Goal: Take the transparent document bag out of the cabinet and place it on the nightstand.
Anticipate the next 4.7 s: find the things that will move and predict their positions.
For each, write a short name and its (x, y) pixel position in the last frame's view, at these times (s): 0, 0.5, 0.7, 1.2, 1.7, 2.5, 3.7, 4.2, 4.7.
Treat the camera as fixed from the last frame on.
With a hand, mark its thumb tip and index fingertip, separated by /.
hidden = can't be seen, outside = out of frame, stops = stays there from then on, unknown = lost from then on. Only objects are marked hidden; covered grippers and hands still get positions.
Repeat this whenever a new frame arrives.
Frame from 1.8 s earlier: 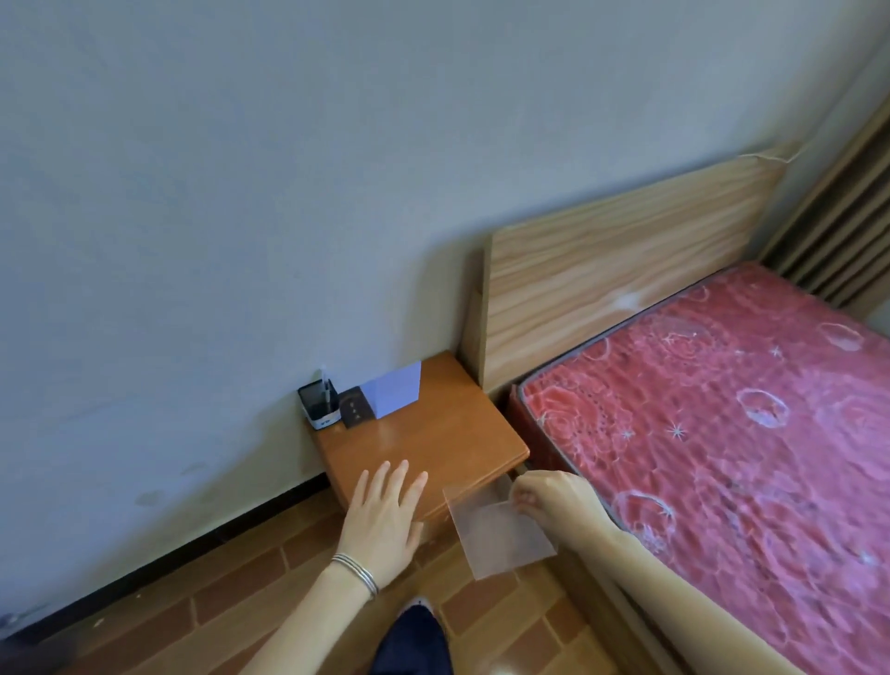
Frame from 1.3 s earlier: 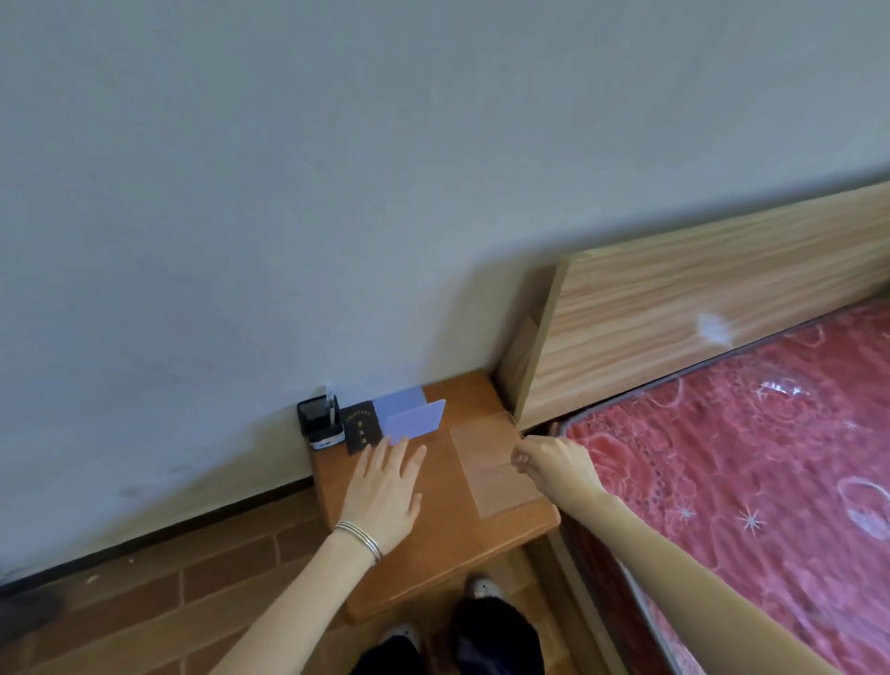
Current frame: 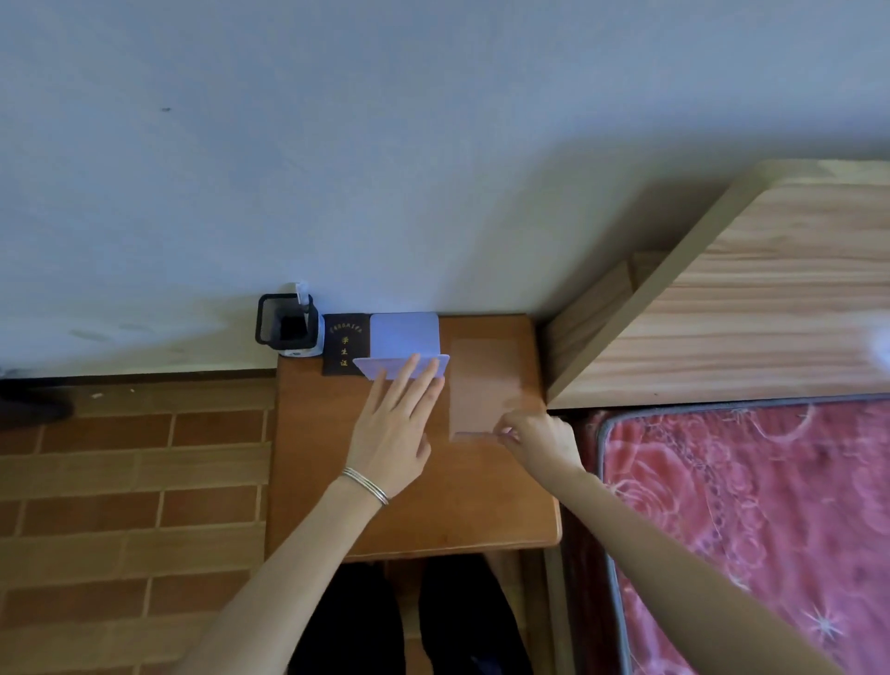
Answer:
transparent document bag: (485, 388) (472, 432) (470, 435) (434, 425) (439, 447) (394, 425) (463, 352) (461, 345) (475, 350)
left hand: (418, 442)/(433, 381) (443, 486)/(451, 456) (431, 485)/(452, 483) (409, 545)/(407, 509) (386, 477)/(387, 479) (402, 460)/(407, 453) (418, 402)/(426, 338) (410, 405)/(422, 338) (385, 361)/(395, 309)
right hand: (504, 428)/(497, 428) (474, 487)/(472, 480) (512, 455)/(511, 454) (497, 457)/(474, 434) (499, 473)/(475, 452) (432, 464)/(438, 453) (483, 361)/(469, 355) (481, 355)/(463, 345) (520, 376)/(496, 323)

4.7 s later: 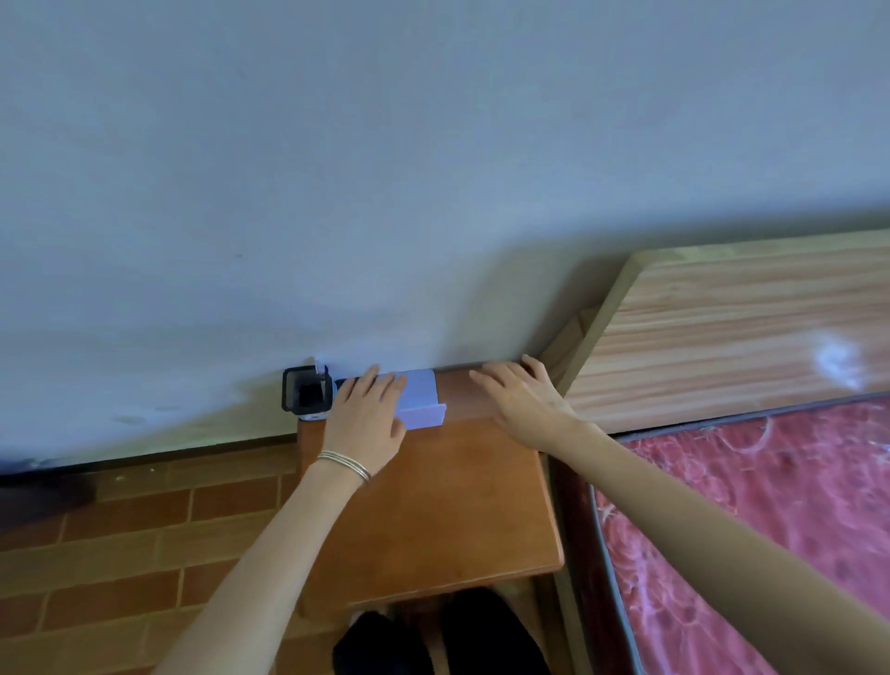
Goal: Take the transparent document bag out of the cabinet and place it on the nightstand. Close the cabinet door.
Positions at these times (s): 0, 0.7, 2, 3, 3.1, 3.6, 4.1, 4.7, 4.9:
left hand: (395, 414)/(399, 372) (492, 377)/(542, 324) unknown
right hand: (503, 414)/(479, 374) (652, 492)/(699, 406) unknown

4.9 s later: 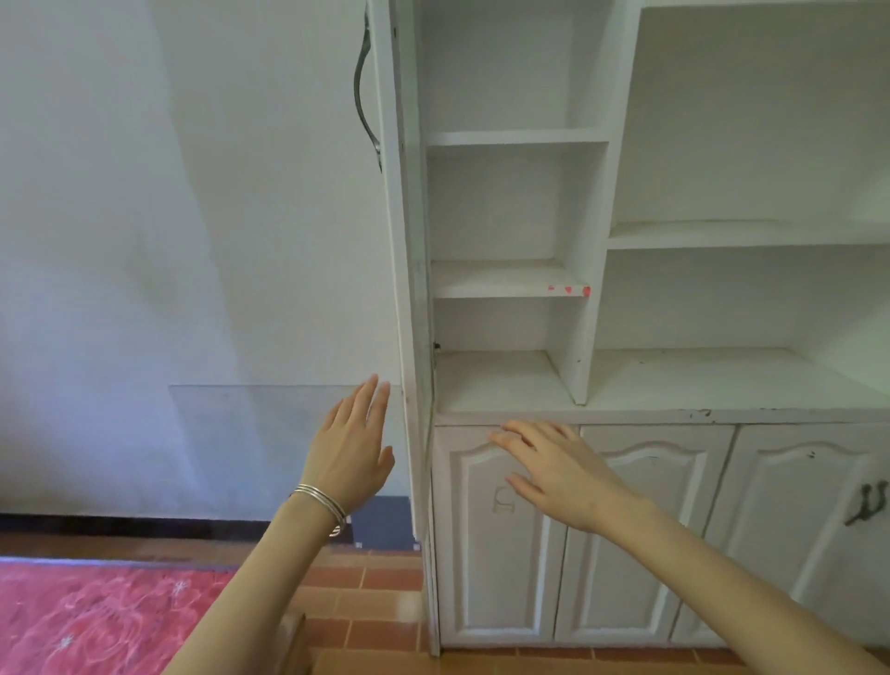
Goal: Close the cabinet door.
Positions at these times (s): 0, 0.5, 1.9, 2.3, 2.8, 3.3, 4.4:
white-framed glass cabinet door with stickers: (407, 237) (398, 245) (522, 211) (509, 221) (514, 228) (514, 228) hidden
left hand: (381, 466)/(378, 397) (415, 431)/(405, 377) (580, 359)/(592, 310) (581, 334)/(590, 300) (599, 322)/(606, 302) (752, 366)/(752, 358) outside
right hand: (506, 467)/(488, 427) (499, 445)/(492, 417) (643, 371)/(635, 349) (628, 344)/(620, 327) (640, 344)/(634, 328) (812, 394)/(809, 363) outside

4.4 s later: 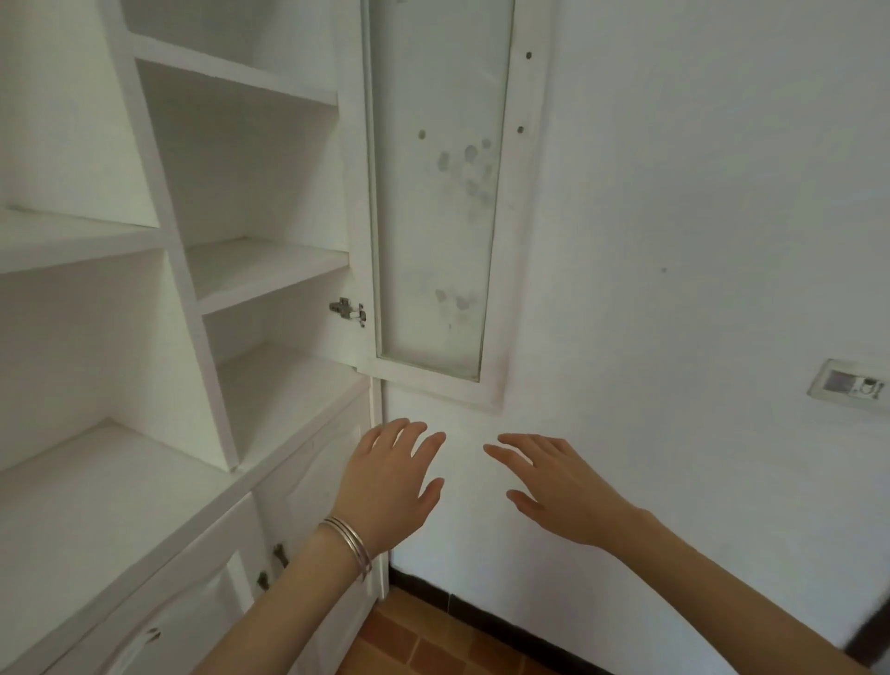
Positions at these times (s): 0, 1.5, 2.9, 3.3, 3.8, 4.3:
white-framed glass cabinet door with stickers: (438, 181) (464, 196) (307, 187) (293, 176) (280, 175) (278, 178)
left hand: (437, 485)/(432, 444) (474, 323)/(468, 312) (229, 368)/(204, 315) (250, 310)/(214, 253) (218, 314)/(181, 234) (222, 314)/(189, 236)
right hand: (508, 489)/(490, 443) (532, 302)/(519, 278) (274, 270)/(246, 238) (234, 218)/(207, 144) (211, 219)/(184, 138) (219, 217)/(195, 170)

